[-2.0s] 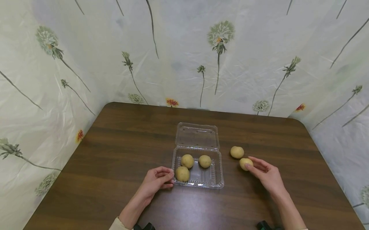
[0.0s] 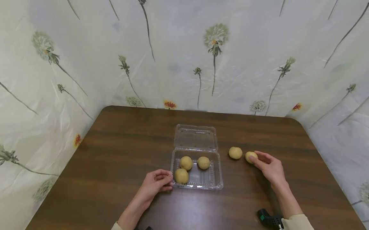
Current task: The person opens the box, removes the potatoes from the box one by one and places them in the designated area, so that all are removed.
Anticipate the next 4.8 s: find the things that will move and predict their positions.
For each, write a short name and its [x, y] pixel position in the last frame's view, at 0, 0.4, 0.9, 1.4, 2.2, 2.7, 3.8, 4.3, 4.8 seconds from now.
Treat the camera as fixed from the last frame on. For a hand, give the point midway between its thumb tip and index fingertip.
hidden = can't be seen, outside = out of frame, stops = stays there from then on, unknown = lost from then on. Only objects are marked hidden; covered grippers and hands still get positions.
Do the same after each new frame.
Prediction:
right hand: [257, 152] [258, 151] [256, 150] [255, 150] [257, 151] [257, 151] [257, 152] [262, 160] [256, 164]

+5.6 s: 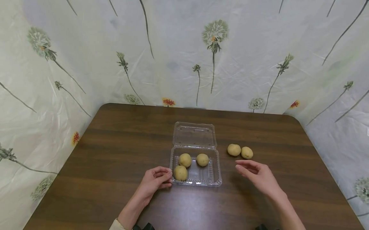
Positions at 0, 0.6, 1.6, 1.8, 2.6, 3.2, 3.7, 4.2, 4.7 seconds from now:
right hand: [242, 163] [231, 164] [218, 165] [215, 166] [197, 166] [190, 168] [188, 168] stops

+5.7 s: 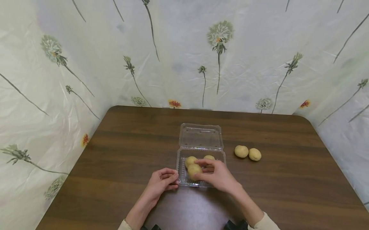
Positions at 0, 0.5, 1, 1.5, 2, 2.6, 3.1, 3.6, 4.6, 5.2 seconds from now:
large round yellow potato: [194, 172] [198, 172] [200, 174] [206, 174] [211, 172] [217, 170] [221, 168] [225, 167] [235, 167] [238, 167]
right hand: [201, 167] [204, 167] [207, 169] [213, 169] [218, 167] [224, 166] [228, 164] [232, 162] [243, 161] [245, 160]

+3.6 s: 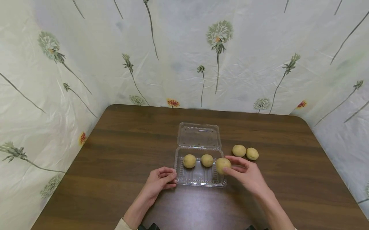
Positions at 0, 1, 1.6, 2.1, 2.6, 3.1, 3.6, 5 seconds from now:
large round yellow potato: [223, 166] [233, 166] [236, 166] [236, 166] [237, 164] stops
right hand: [230, 161] [240, 160] [243, 160] [243, 160] [245, 158] [246, 159] [248, 159] [247, 169]

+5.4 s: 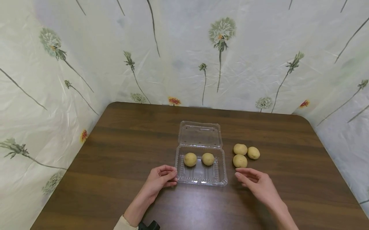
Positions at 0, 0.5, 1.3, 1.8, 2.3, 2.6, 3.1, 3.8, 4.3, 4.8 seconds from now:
round yellow potato: [208, 159] [208, 159] [208, 159] [208, 159] [208, 159] [208, 159] [205, 161] [201, 163] stops
right hand: [242, 169] [233, 170] [219, 168] [217, 163] [214, 160] [212, 158] [209, 157] [207, 158] [205, 160] [204, 160]

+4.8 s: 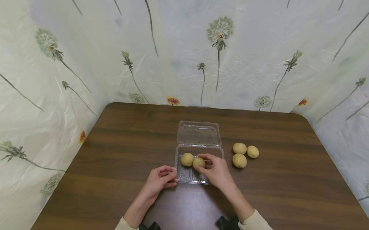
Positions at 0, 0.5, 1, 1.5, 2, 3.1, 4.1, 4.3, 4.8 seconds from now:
round yellow potato: [199, 164] [200, 164] [201, 165] [202, 166] [203, 167] [208, 169] [214, 171] [216, 171] [220, 172]
right hand: [203, 160] [204, 160] [206, 162] [207, 162] [208, 164] [213, 166] [219, 167] [220, 167] [225, 168]

